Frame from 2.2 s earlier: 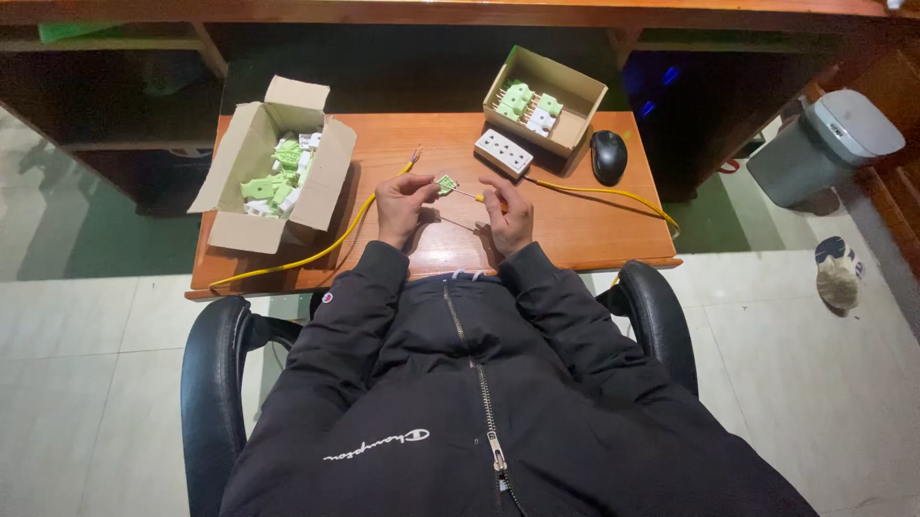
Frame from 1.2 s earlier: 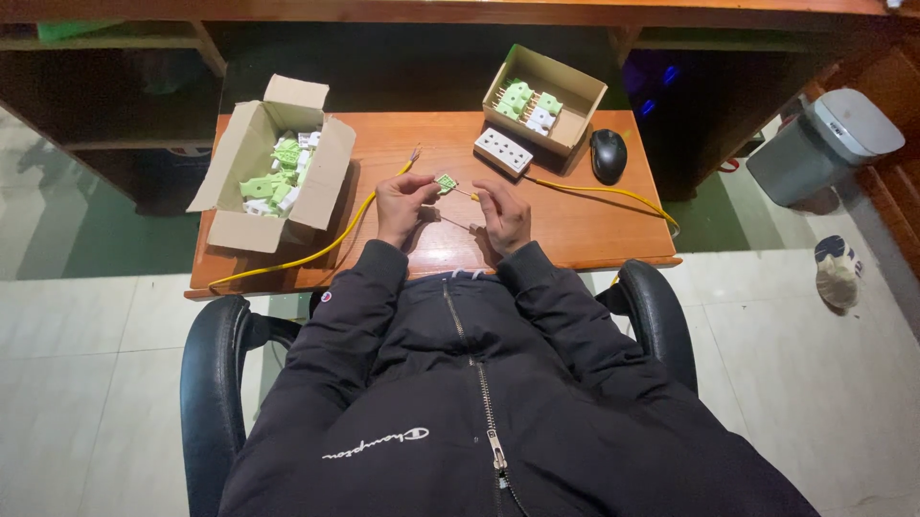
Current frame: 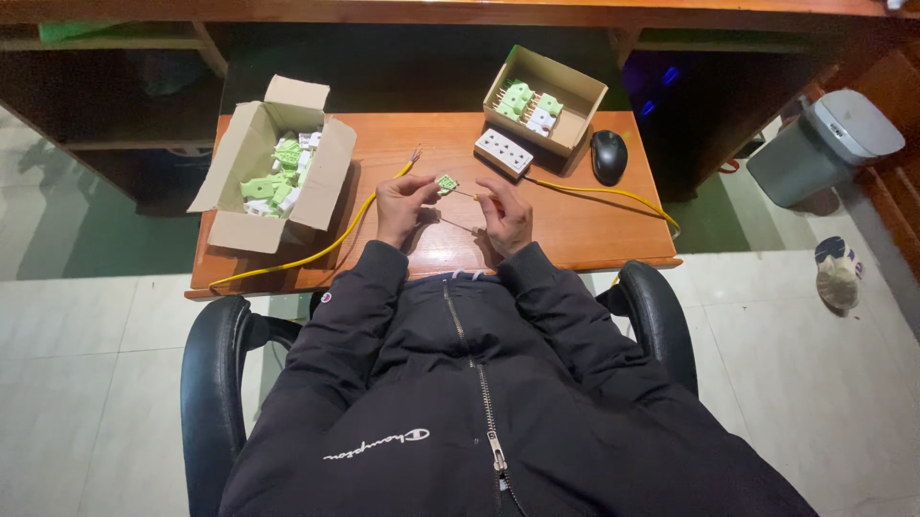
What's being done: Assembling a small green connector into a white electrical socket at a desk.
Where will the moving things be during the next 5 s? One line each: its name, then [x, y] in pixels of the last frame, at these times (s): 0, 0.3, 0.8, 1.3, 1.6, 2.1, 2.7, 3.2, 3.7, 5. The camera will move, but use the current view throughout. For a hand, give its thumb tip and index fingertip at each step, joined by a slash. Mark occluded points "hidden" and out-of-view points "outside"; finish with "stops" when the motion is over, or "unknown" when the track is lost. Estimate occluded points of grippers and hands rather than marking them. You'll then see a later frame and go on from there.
right hand: [476, 193]/[474, 178] [489, 190]/[484, 176] [494, 187]/[484, 185] [489, 193]/[490, 164] [488, 194]/[488, 166] [485, 193]/[487, 165] [481, 197]/[490, 160] [483, 198]/[487, 163] [485, 193]/[488, 162] [461, 205]/[467, 190]

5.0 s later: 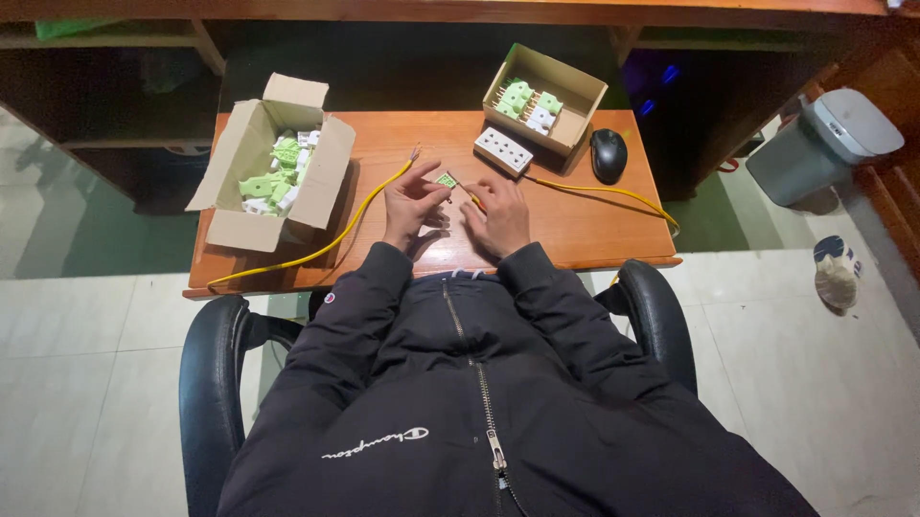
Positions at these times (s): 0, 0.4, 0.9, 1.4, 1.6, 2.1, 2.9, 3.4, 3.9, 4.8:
left hand: [456, 194]/[440, 160] [457, 189]/[443, 157] [420, 153]/[409, 134] [413, 150]/[411, 143] [414, 160]/[422, 150] [435, 170]/[438, 163] [441, 174]/[440, 164] [446, 176]/[444, 171] [445, 178]/[444, 175] [451, 192]/[450, 183]
right hand: [461, 204]/[466, 189] [451, 191]/[453, 196] [453, 190]/[456, 194] [452, 187]/[455, 190] [451, 188]/[453, 188] [447, 180]/[452, 173] [447, 173]/[453, 176] [444, 173]/[448, 166] [447, 175]/[448, 172] [449, 185]/[448, 185]

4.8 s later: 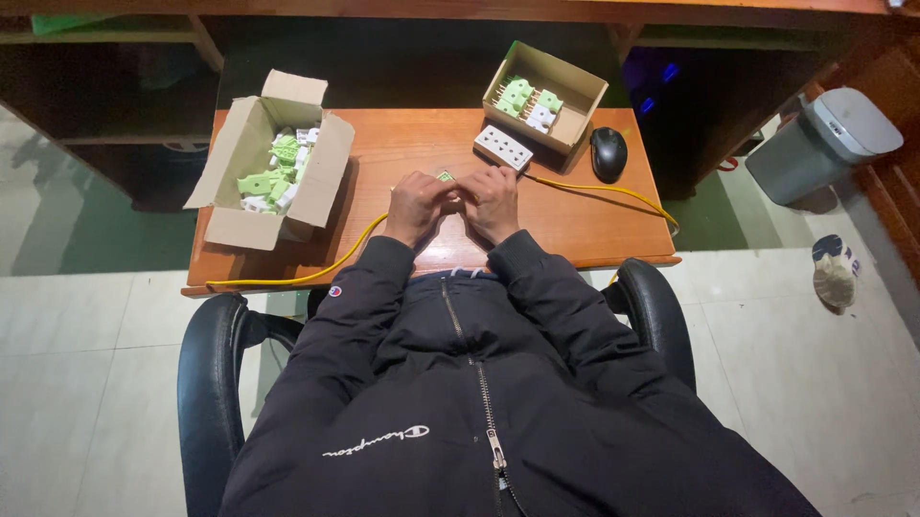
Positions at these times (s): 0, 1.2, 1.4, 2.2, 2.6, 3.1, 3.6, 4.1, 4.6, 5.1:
left hand: [458, 197]/[456, 188] [450, 193]/[447, 192] [451, 193]/[447, 193] [448, 197]/[442, 202] [443, 202]/[434, 202] [446, 204]/[438, 205] [449, 201]/[441, 206] [447, 202]/[434, 208] stops
right hand: [455, 189]/[455, 189] [485, 179]/[489, 163] [474, 173]/[467, 159] [439, 188]/[437, 185] [430, 186]/[427, 177] [427, 192]/[430, 176] [432, 187]/[433, 170] [428, 186]/[435, 162] [424, 187]/[436, 169] [431, 192]/[434, 176]

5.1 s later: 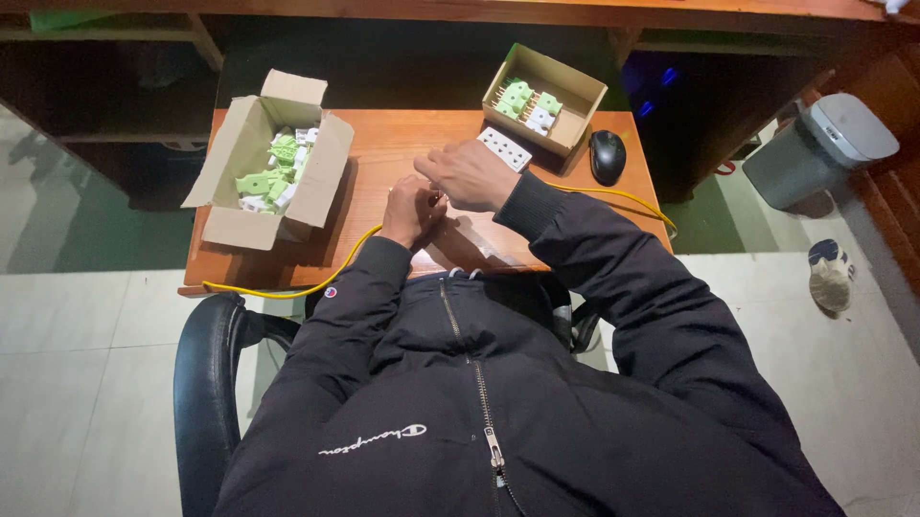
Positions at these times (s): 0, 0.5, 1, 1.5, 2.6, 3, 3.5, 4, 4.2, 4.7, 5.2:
yellow and red screwdriver: hidden hidden hidden hidden hidden hidden [492, 140] [457, 175] [454, 175] [443, 168] [438, 168]
left hand: [444, 199]/[431, 206] [444, 204]/[438, 207] [441, 202]/[435, 203] [445, 200]/[437, 202] [443, 202]/[435, 206] [442, 197]/[434, 200] [424, 172]/[423, 166] [423, 175]/[418, 148] [422, 175]/[413, 144] [419, 170]/[418, 162] [416, 176]/[403, 140]
right hand: [429, 187]/[432, 172] [438, 188]/[432, 170] [431, 188]/[437, 167] [433, 185]/[433, 162] [432, 188]/[426, 163] [424, 196]/[416, 180] [477, 141]/[473, 143] [430, 177]/[428, 165] [428, 177]/[426, 167] [417, 169]/[417, 166] [412, 169]/[413, 164]

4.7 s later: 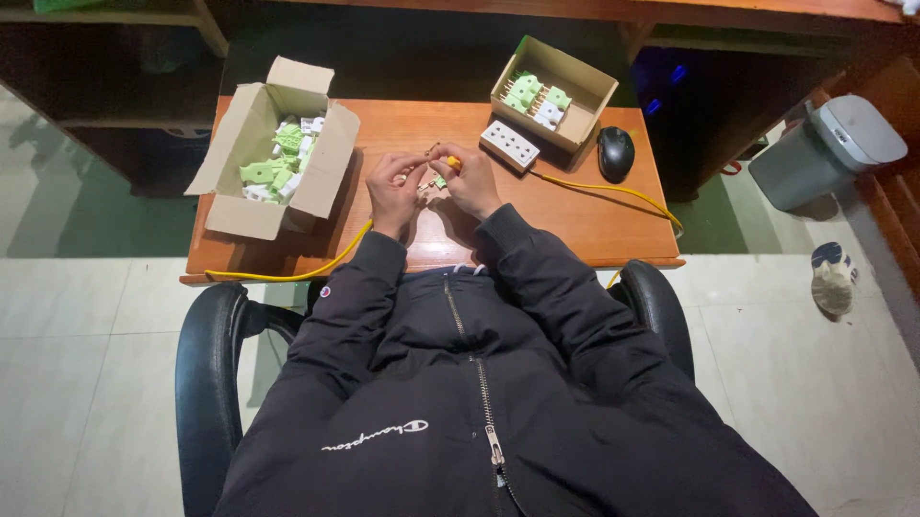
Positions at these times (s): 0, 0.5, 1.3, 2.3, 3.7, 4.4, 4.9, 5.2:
yellow and red screwdriver: [453, 162] [448, 162] [444, 169] [460, 171] [478, 174] [469, 181] stops
left hand: [428, 164]/[428, 155] [426, 170]/[414, 132] [421, 166]/[427, 156] [413, 164]/[414, 160] [444, 176]/[436, 163] [444, 178]/[445, 172] stops
right hand: [427, 162]/[427, 159] [422, 162]/[423, 157] [423, 161]/[422, 161] [421, 205]/[426, 193] [447, 172]/[449, 157] [443, 177]/[442, 166] [452, 174]/[444, 176] [451, 174]/[448, 170]

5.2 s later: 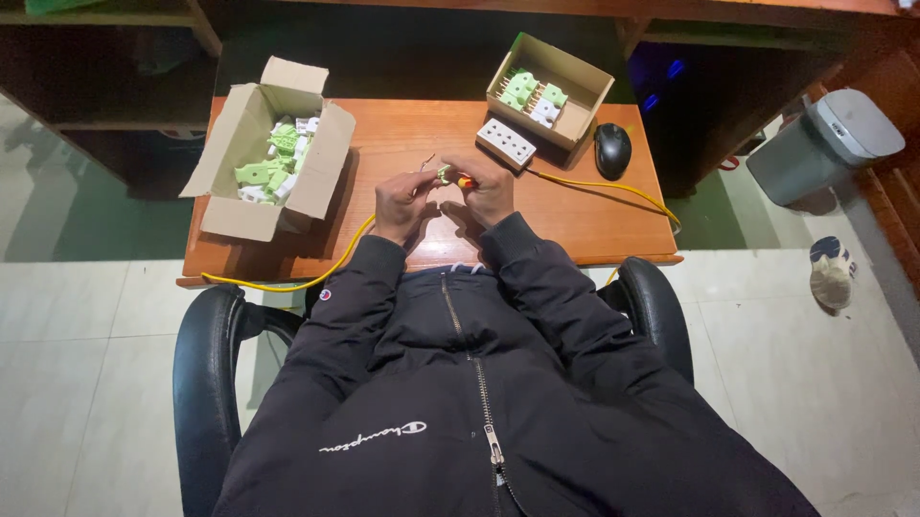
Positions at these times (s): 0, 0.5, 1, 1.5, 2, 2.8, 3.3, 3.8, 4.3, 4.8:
yellow and red screwdriver: [466, 181] [462, 189] [465, 187] [462, 164] [460, 152] hidden hidden hidden hidden hidden
left hand: [439, 179]/[440, 176] [449, 185]/[444, 167] [450, 193]/[447, 182] [445, 190]/[445, 185] [448, 190]/[447, 187] [444, 192]/[435, 202] [433, 200]/[425, 199] stops
right hand: [447, 173]/[444, 169] [445, 180]/[444, 181] [444, 184]/[455, 168] [462, 174]/[447, 159] [449, 161]/[452, 154] [432, 182]/[437, 171] [433, 196]/[421, 179] [416, 178]/[416, 167] [411, 187]/[418, 166] [407, 188]/[418, 167]

